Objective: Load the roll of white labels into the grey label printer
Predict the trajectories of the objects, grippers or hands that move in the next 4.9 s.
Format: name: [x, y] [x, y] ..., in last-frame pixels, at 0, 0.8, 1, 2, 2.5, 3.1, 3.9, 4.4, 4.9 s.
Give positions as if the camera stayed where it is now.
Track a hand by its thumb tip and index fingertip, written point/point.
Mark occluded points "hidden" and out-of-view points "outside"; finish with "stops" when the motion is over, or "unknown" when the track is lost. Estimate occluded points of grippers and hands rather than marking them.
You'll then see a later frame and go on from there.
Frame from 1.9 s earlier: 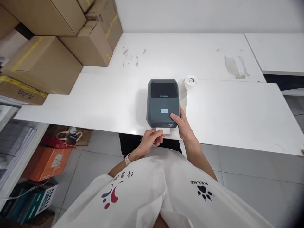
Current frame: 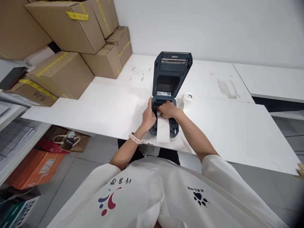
grey label printer: [166, 94] [166, 96] [166, 95] [165, 93] [165, 94] [166, 93] [166, 95] [165, 113] [165, 112]
large white label roll: [188, 99] [188, 99] [188, 99] [162, 110] stops
small white label roll: [161, 113] [191, 113] stops
left hand: [156, 112]/[151, 96] [156, 110]/[151, 97] [155, 110]/[151, 97] [154, 111]/[148, 98] [155, 110]/[148, 99] [154, 110]/[149, 100] [158, 127]/[148, 114] unknown
right hand: [162, 113]/[157, 113] [195, 115]/[194, 107] [192, 108]/[194, 97] [162, 114]/[160, 105] [160, 135]/[155, 127] [155, 140]/[154, 128] [204, 52]/[185, 49] [175, 121]/[182, 108] [173, 123]/[175, 114]

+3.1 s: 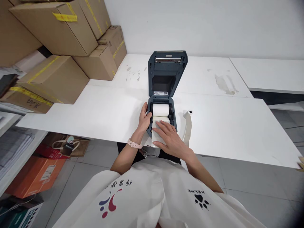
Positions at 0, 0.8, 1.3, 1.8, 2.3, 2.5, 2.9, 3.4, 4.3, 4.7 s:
grey label printer: [162, 94] [162, 96] [163, 114] [162, 113] [163, 115] [162, 114] [162, 115] [162, 115] [163, 94] [163, 95]
left hand: [151, 112]/[146, 102] [156, 129]/[146, 116] unknown
right hand: [154, 142]/[152, 130] [199, 50]/[180, 47] [173, 122]/[179, 109] [171, 125]/[173, 114] [171, 125]/[172, 115] [167, 122]/[176, 110] [165, 121]/[177, 105] [176, 128]/[177, 116] [173, 76]/[185, 58] [158, 116]/[155, 103]

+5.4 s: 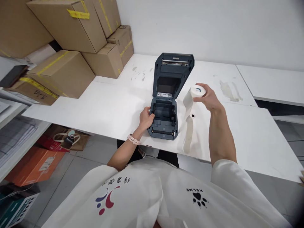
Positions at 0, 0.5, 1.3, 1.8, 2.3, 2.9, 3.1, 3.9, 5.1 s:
grey label printer: [166, 97] [166, 97] [166, 97] [166, 96] [166, 97] [166, 97] [166, 100] [165, 117] [163, 116]
large white label roll: [197, 94] [188, 98] stops
small white label roll: [192, 117] [192, 117] [160, 115] [163, 114] stops
left hand: [152, 116]/[152, 109] [152, 116]/[152, 109] [152, 115]/[152, 108] [157, 115]/[153, 106] [157, 115]/[153, 106] [161, 135]/[149, 118] [152, 131]/[145, 119] [160, 126]/[156, 118] [164, 141]/[162, 150]
right hand: [191, 101]/[195, 86] [193, 109]/[195, 98] [160, 115]/[157, 112] [160, 132]/[156, 127] [160, 134]/[155, 128] [202, 60]/[196, 53] [210, 63]/[184, 62] [169, 125]/[180, 115] [170, 129]/[164, 123]

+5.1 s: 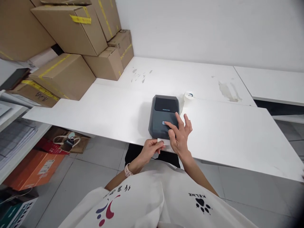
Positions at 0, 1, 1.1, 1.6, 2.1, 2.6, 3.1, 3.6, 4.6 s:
grey label printer: [164, 117] [167, 106] [166, 101] [166, 98] stops
large white label roll: [188, 98] [188, 98] [188, 98] [188, 98] [188, 98] [188, 98] [191, 95] [163, 110] [164, 112]
small white label roll: [163, 115] [163, 115] [163, 115] [163, 114] [199, 113] [196, 113] stops
left hand: [166, 142]/[163, 150] [155, 111]/[153, 103] [158, 112]/[154, 103] [155, 116]/[154, 101] [155, 116]/[153, 101] [154, 116]/[151, 101] [155, 116]/[150, 101] [155, 116]/[150, 101] [155, 115]/[152, 102]
right hand: [171, 129]/[165, 123] [187, 79]/[200, 55] [186, 67]/[196, 44] [165, 114]/[160, 114] [196, 117]/[192, 112] [196, 108]/[197, 97] [185, 96]/[182, 93] [162, 117]/[160, 108] [151, 139]/[152, 126]

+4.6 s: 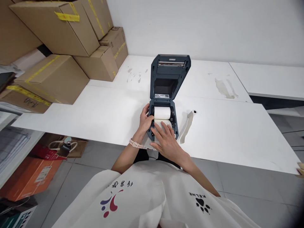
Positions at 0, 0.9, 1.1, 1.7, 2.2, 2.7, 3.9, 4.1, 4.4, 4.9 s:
grey label printer: [164, 98] [164, 98] [164, 98] [165, 117] [163, 117] [163, 117] [164, 118] [164, 118] [167, 113] [164, 97]
left hand: [153, 117]/[150, 104] [157, 125]/[148, 114] [160, 135]/[148, 120] [150, 121]/[145, 113] [159, 127]/[153, 117] [154, 140]/[151, 148] [144, 130]/[146, 119] [145, 131]/[146, 119] [143, 120]/[148, 109] [152, 117]/[149, 108]
right hand: [150, 142]/[150, 129] [166, 127]/[162, 118] [200, 52]/[189, 49] [174, 122]/[182, 107] [170, 127]/[173, 116] [172, 127]/[175, 115] [183, 127]/[179, 116] [182, 128]/[180, 116] [188, 120]/[185, 105] [181, 75]/[192, 56]

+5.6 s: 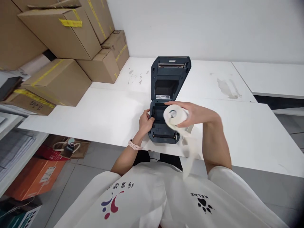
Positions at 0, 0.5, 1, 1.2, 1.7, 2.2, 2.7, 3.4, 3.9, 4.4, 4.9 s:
grey label printer: [166, 98] [165, 99] [165, 99] [165, 100] [165, 99] [165, 98] [165, 98] [165, 99] [165, 118] stops
large white label roll: [175, 117] [191, 97] [189, 100] stops
small white label roll: [196, 113] [196, 113] [196, 113] [196, 115] [161, 118] [162, 117] [162, 117] [162, 117] hidden hidden hidden
left hand: [152, 119]/[151, 110] [152, 119]/[151, 110] [152, 119]/[151, 110] [152, 119]/[151, 110] [153, 119]/[151, 110] [157, 117]/[152, 107] [158, 117]/[152, 108] [163, 137]/[149, 120] [143, 124]/[145, 118] [157, 126]/[153, 117] [160, 142]/[159, 155]
right hand: [175, 125]/[165, 104] [186, 103]/[189, 91] [195, 117]/[192, 109] [190, 120]/[186, 114] [161, 116]/[156, 111] [163, 137]/[159, 132] [157, 146]/[155, 134] [197, 71]/[196, 61] [179, 118]/[172, 116] [173, 127]/[175, 117] [173, 127]/[177, 116]

